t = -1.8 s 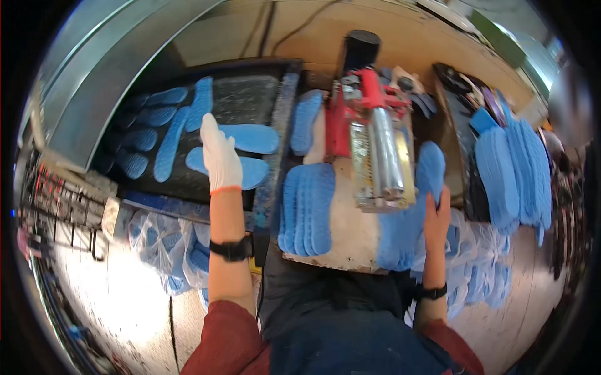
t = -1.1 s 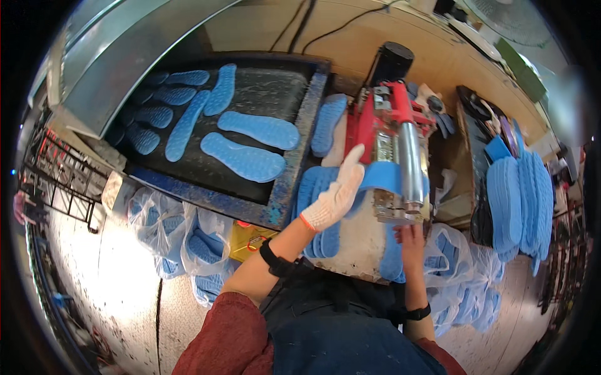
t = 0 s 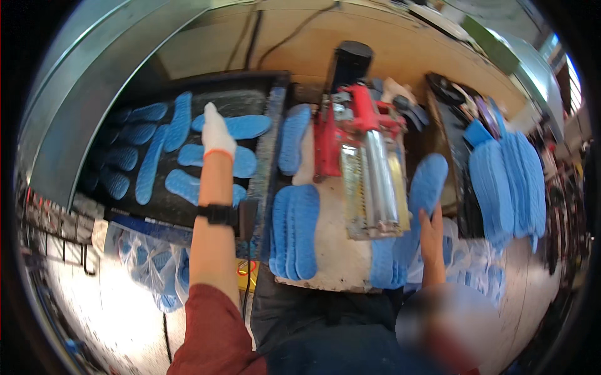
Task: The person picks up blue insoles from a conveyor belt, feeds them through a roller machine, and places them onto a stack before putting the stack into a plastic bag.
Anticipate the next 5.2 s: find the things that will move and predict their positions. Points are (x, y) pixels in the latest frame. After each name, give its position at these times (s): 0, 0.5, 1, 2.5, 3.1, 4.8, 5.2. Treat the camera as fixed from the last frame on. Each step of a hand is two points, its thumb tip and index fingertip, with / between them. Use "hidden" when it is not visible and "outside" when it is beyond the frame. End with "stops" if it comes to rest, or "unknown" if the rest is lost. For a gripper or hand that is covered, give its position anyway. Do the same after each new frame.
blue textured insole: (233, 126) (203, 147) stops
blue textured insole: (424, 199) (378, 188) (302, 283) (212, 121) stops
stained blue insole: hidden hidden hidden hidden hidden (341, 280) (292, 153)
left hand: (211, 108)/(215, 106) (322, 140)/(326, 123) (289, 226)/(320, 224) (300, 237)/(269, 216) (305, 238)/(275, 207) (336, 282)/(336, 259) (300, 155)/(299, 148)
right hand: (419, 211)/(424, 192) (419, 207)/(427, 189) (376, 244)/(399, 219) (359, 238)/(379, 218) (355, 237)/(372, 217) (347, 274)/(336, 248) (350, 244)/(348, 238)

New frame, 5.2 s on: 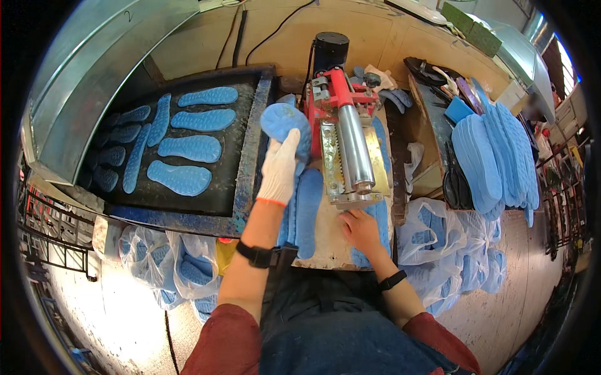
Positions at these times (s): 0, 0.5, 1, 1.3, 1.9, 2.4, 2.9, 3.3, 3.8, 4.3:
stained blue insole: (286, 131) (301, 134) (286, 152) (310, 116) (318, 138) (284, 153) (292, 147) (281, 151) (307, 136) (282, 169)
left hand: (293, 132)/(293, 128) (305, 140)/(305, 133) (287, 157)/(290, 143) (311, 122)/(307, 112) (318, 144)/(311, 135) (261, 152)/(282, 139) (304, 163)/(300, 147) (278, 156)/(277, 143) (300, 149)/(300, 140) (266, 166)/(281, 155)

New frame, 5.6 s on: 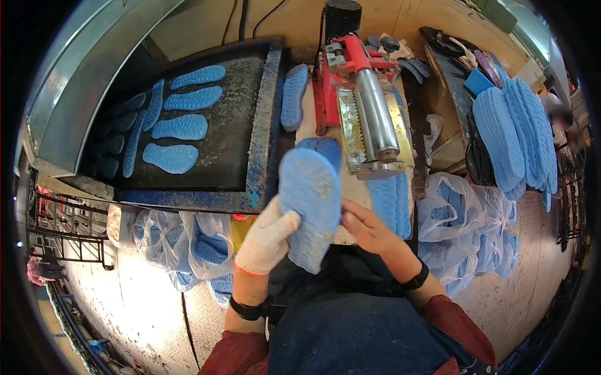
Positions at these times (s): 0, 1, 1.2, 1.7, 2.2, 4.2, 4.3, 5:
stained blue insole: (310, 206) (412, 119) (387, 121) (334, 137) (244, 156) (220, 149) stops
blue textured insole: hidden (354, 174) (354, 174) (354, 174) (321, 184) (240, 115) (216, 115) (216, 115)
blue textured insole: hidden hidden hidden hidden hidden (385, 221) (385, 221) (388, 110)
left hand: (296, 209)/(306, 190) (309, 196)/(316, 167) (339, 113)/(331, 79) (301, 138)/(316, 128) (235, 155)/(237, 145) (231, 101)/(218, 100) (248, 101)/(223, 97) (340, 136)/(316, 88)
right hand: (342, 220)/(323, 200) (428, 131)/(426, 104) (421, 120)/(419, 106) (375, 196)/(372, 185) (338, 179)/(353, 163) (377, 193)/(391, 183) (379, 192)/(393, 183) (420, 134)/(406, 112)

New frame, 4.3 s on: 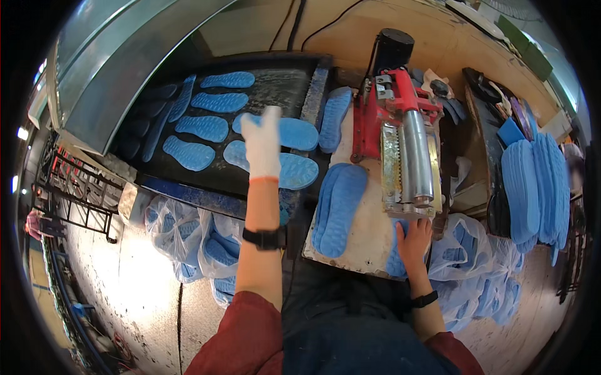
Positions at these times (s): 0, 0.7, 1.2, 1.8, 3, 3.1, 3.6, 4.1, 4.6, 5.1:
blue textured insole: (398, 255) (424, 151) (375, 167) (292, 101) (274, 97) stops
blue textured insole: (343, 210) (343, 210) (343, 210) (373, 219) (377, 176) (358, 201) (287, 77) stops
blue textured insole: hidden hidden hidden hidden (402, 262) (402, 262) (402, 262) (402, 262) (402, 262) (393, 243)
left hand: (286, 117)/(259, 107) (379, 175)/(360, 120) (355, 171)/(357, 148) (262, 92)/(281, 90) (342, 168)/(354, 154) (334, 185)/(355, 179) (263, 70)/(282, 65) (307, 74)/(300, 63) (344, 196)/(323, 171) (345, 194)/(332, 173)
right hand: (397, 225)/(411, 217) (448, 177)/(440, 155) (407, 219)/(403, 215) (392, 216)/(391, 203) (400, 226)/(407, 216) (398, 228)/(405, 217) (401, 228)/(410, 212) (395, 230)/(406, 218) (401, 219)/(424, 203) (388, 214)/(407, 201)

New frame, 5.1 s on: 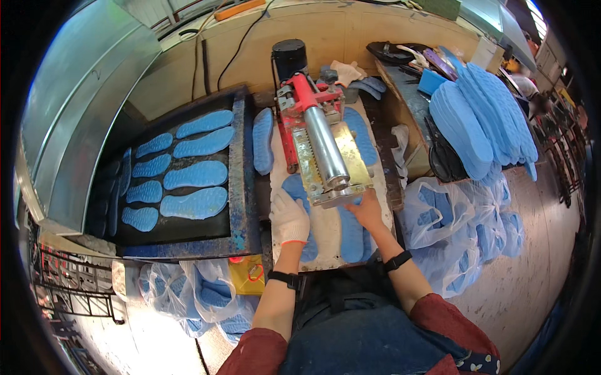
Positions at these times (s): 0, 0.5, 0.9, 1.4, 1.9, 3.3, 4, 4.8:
blue textured insole: (352, 230) (330, 239) (276, 150) (291, 176) (306, 154) (291, 150) (251, 174) (271, 242)
left hand: (298, 203)/(278, 189) (324, 214)/(318, 201) (284, 147)/(286, 136) (291, 180)/(288, 160) (300, 174)/(307, 153) (290, 160)/(287, 154) (240, 170)/(249, 158) (260, 219)/(264, 204)
right hand: (345, 207)/(359, 188) (334, 211)/(338, 197) (349, 204)/(350, 202) (351, 206)/(353, 204) (350, 208)/(351, 205) (350, 207)/(351, 205) (349, 206)/(351, 205) (314, 233)/(289, 248)

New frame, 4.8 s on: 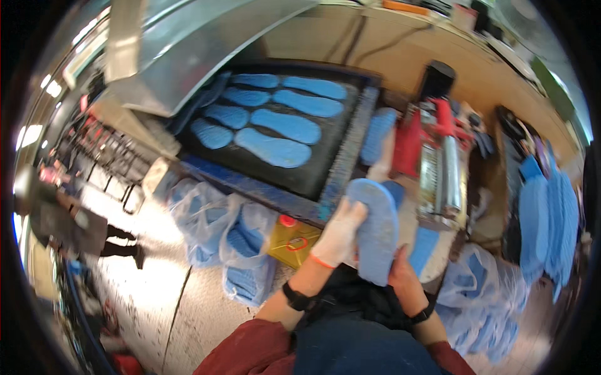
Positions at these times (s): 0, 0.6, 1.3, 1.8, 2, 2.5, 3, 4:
blue textured insole: (376, 230) (366, 231) (469, 192) (433, 179) (406, 192) (336, 183) (315, 153) (315, 147)
blue textured insole: (393, 195) (393, 195) (393, 195) (393, 195) (393, 195) (373, 208) (421, 250) (414, 180)
left hand: (357, 202)/(362, 191) (368, 221)/(373, 209) (370, 190)/(380, 166) (404, 162)/(407, 147) (389, 187)/(399, 181) (302, 159)/(338, 162) (305, 116)/(315, 131) (394, 182)/(400, 169)
right hand: (390, 239)/(359, 240) (365, 260)/(358, 243) (477, 214)/(483, 187) (469, 226)/(465, 221) (421, 236)/(420, 237) (370, 222)/(392, 203) (426, 238)/(429, 228) (423, 235)/(423, 233)

